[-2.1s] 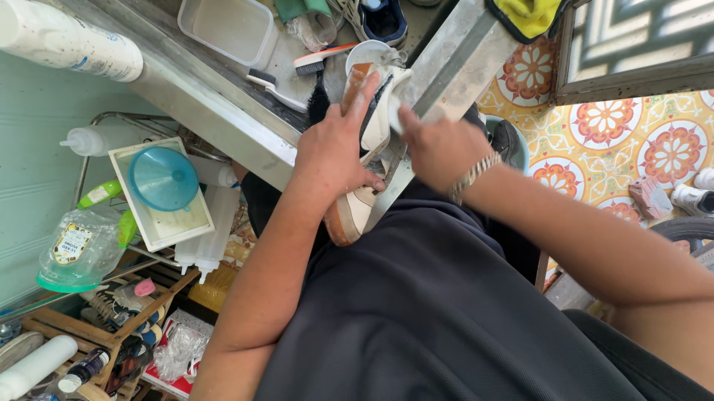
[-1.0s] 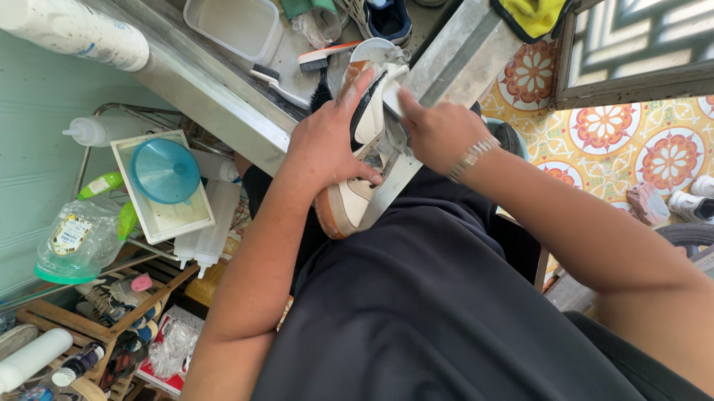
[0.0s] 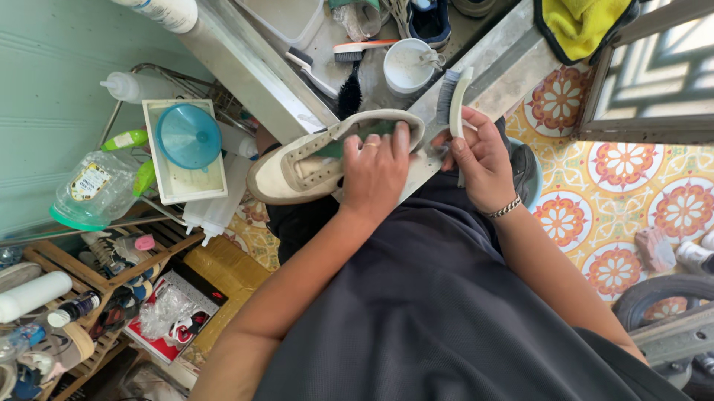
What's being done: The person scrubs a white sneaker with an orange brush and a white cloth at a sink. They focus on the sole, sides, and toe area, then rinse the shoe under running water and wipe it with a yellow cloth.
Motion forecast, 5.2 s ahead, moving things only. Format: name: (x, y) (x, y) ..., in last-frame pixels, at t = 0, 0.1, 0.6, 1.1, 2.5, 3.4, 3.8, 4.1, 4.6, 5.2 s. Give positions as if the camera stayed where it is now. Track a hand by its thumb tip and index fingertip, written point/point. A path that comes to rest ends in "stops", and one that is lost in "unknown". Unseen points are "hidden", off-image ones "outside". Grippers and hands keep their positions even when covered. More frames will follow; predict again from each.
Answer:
white sneaker with black swoosh and gum sole: (329, 156) (330, 155) (383, 131) (367, 112) (372, 84) outside outside outside (390, 18) (389, 22)
white scrub brush with grey bristles: (455, 102) (461, 104) (476, 135) (414, 133) (428, 98) (403, 43) (399, 52) (384, 66) (394, 98) (395, 118)
left hand: (415, 154)/(405, 126) (420, 150)/(414, 127) (397, 191)/(397, 149) (390, 175)/(385, 141) (386, 181)/(389, 175) (250, 13)/outside (267, 0)/outside (326, 5)/outside (370, 23)/(382, 18) (373, 31)/(380, 19)
right hand: (455, 140)/(456, 109) (460, 140)/(464, 108) (479, 164)/(485, 127) (428, 155)/(427, 122) (414, 142)/(422, 115) (412, 46)/(427, 47) (405, 56)/(408, 53) (407, 93)/(394, 65) (424, 109)/(400, 82) (411, 146)/(403, 116)

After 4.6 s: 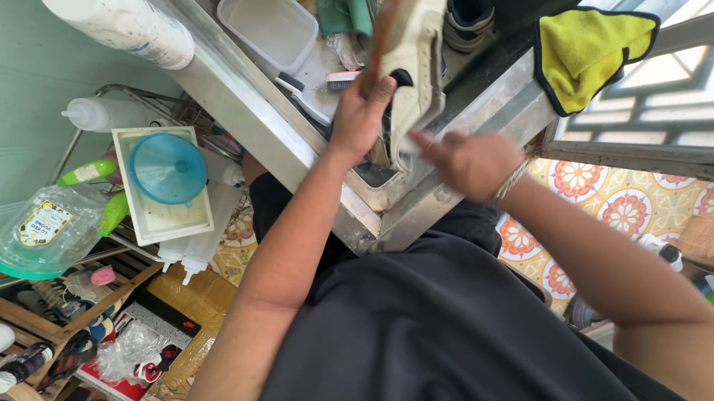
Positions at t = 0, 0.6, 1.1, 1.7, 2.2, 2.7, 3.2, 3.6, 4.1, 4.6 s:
white sneaker with black swoosh and gum sole: (407, 72) (409, 79) (403, 81) (405, 80) (397, 84) (416, 98) (402, 84) (314, 58) (364, 57) (387, 27)
white scrub brush with grey bristles: (411, 147) (412, 166) (406, 164) (397, 169) (415, 137) (414, 159) (398, 173) (439, 88) (425, 89) (413, 90)
left hand: (391, 80)/(396, 69) (398, 90)/(396, 72) (381, 84)/(387, 69) (390, 90)/(374, 55) (373, 82)/(381, 78) (395, 94)/(401, 88) (386, 92)/(374, 62) (274, 78)/(306, 51) (323, 53)/(354, 54) outside
right hand: (441, 158)/(418, 132) (430, 193)/(422, 165) (415, 171)/(403, 154) (412, 181)/(404, 161) (437, 161)/(429, 128) (440, 173)/(422, 144) (414, 192)/(406, 172) (468, 117)/(450, 107) (400, 10)/(370, 29) outside

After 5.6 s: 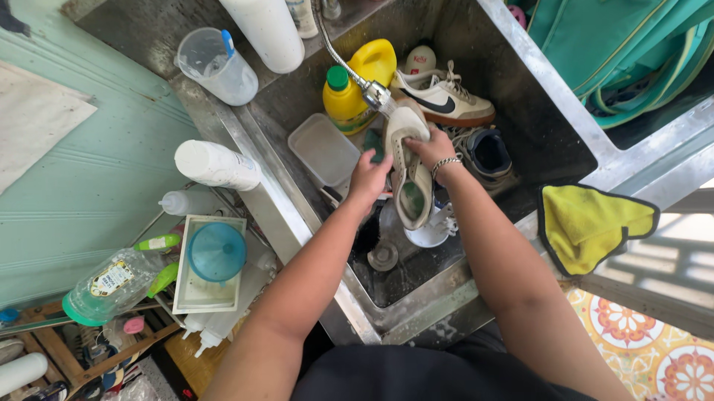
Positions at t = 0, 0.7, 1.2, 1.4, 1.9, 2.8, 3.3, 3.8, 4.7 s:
white sneaker with black swoosh and gum sole: (409, 165) (410, 168) (415, 149) (421, 147) (423, 162) stops
yellow cloth with black trim: (591, 225) (591, 225) (591, 225) (591, 225) (591, 225) (404, 282) (489, 253) (286, 234) (596, 228)
left hand: (391, 156)/(376, 151) (406, 113)/(398, 129) (409, 111)/(402, 96) (413, 116)/(389, 97) (365, 188)/(360, 164) (385, 252)/(425, 220) (294, 333)/(293, 284) (253, 354)/(254, 319) (270, 350)/(251, 330)
right hand: (405, 140)/(411, 131) (407, 144)/(421, 134) (417, 124)/(431, 107) (429, 115)/(453, 95) (521, 203)/(533, 174) (401, 326)/(400, 306) (472, 300)/(486, 264) (278, 282)/(268, 245) (590, 328)/(614, 322)

